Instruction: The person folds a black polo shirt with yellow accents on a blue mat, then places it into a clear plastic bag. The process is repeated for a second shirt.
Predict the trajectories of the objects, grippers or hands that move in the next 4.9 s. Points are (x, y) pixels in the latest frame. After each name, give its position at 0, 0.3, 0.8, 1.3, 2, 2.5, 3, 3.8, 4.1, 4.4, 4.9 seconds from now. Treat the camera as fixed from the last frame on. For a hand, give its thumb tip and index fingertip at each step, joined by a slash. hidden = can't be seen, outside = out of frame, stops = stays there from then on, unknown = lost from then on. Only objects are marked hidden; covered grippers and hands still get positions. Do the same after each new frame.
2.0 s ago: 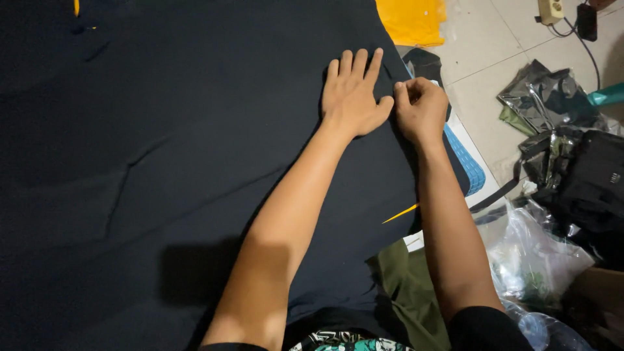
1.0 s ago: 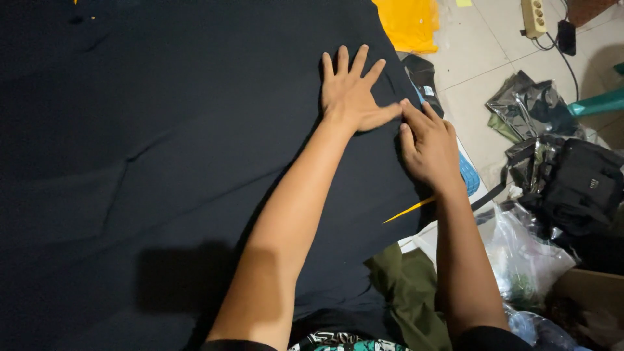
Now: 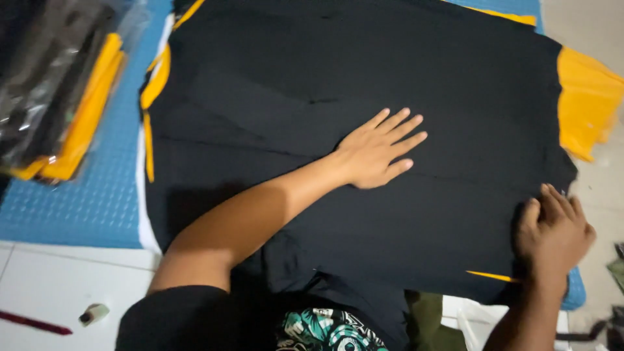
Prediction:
black polo shirt with yellow accents: (366, 102) (364, 102) (338, 105) (339, 104) (352, 99) (354, 106) (360, 104) (346, 97) (341, 99) (343, 97) (361, 97)
left hand: (412, 165)/(426, 133) (322, 186)/(333, 147) (209, 170)/(195, 137) (212, 169)/(198, 140) (227, 149)/(209, 121) (252, 60)/(243, 36) (259, 51)/(241, 24) (220, 46)/(230, 45) (207, 94)/(215, 96) (218, 114)/(217, 110) (290, 100)/(287, 70)
right hand: (536, 203)/(542, 187) (537, 202)/(540, 185) (440, 170)/(444, 141) (260, 178)/(259, 141) (266, 59)/(269, 30) (294, 49)/(309, 50) (311, 49)/(325, 58) (305, 64)/(305, 58) (295, 114)/(295, 110) (283, 131)/(291, 123) (329, 122)/(337, 86)

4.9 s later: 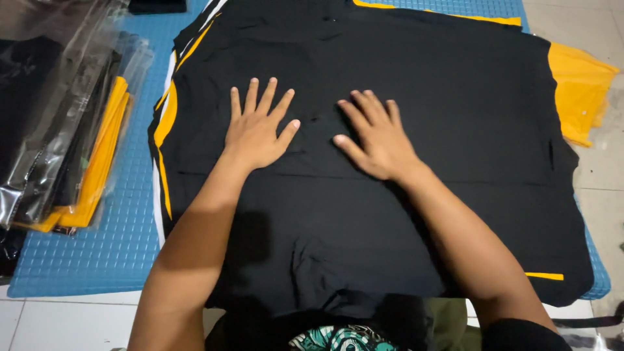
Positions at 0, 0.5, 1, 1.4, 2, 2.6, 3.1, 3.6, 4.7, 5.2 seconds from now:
left hand: (297, 123)/(289, 93) (257, 103)/(232, 70) (218, 89)/(185, 57) (205, 85)/(166, 57) (263, 73)/(252, 52) (242, 34)/(231, 24) (231, 32)/(222, 18) (234, 26)/(226, 15) (222, 13)/(222, 14) (219, 13)/(220, 17)
right hand: (338, 140)/(341, 104) (459, 114)/(475, 88) (518, 101)/(543, 96) (524, 101)/(549, 100) (473, 91)/(483, 65) (501, 45)/(500, 32) (514, 45)/(511, 35) (514, 47)/(519, 42) (528, 49)/(540, 41) (532, 48)/(543, 41)

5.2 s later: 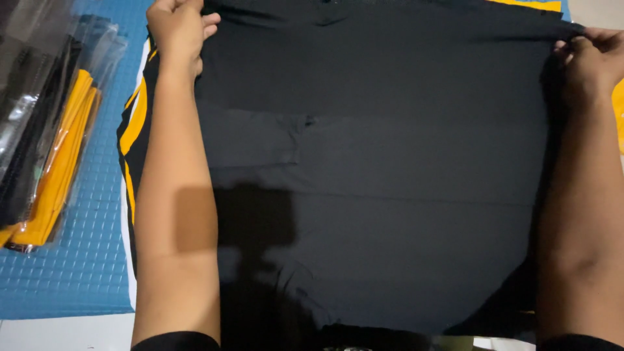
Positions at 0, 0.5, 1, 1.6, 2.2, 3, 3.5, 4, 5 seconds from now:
left hand: outside (176, 27)/(178, 19) (181, 87)/(180, 81) (184, 99)/(188, 94) (185, 100)/(190, 92) (183, 98)/(189, 90) (221, 69)/(216, 58) (231, 70)/(228, 62) (220, 79)/(209, 52)
right hand: (572, 40)/(587, 32) (580, 50)/(592, 45) (595, 89)/(606, 82) (587, 95)/(596, 92) (597, 117)/(591, 110) (595, 137)/(589, 132) (449, 92)/(451, 92) (298, 77)/(306, 72) (382, 99)/(379, 75)

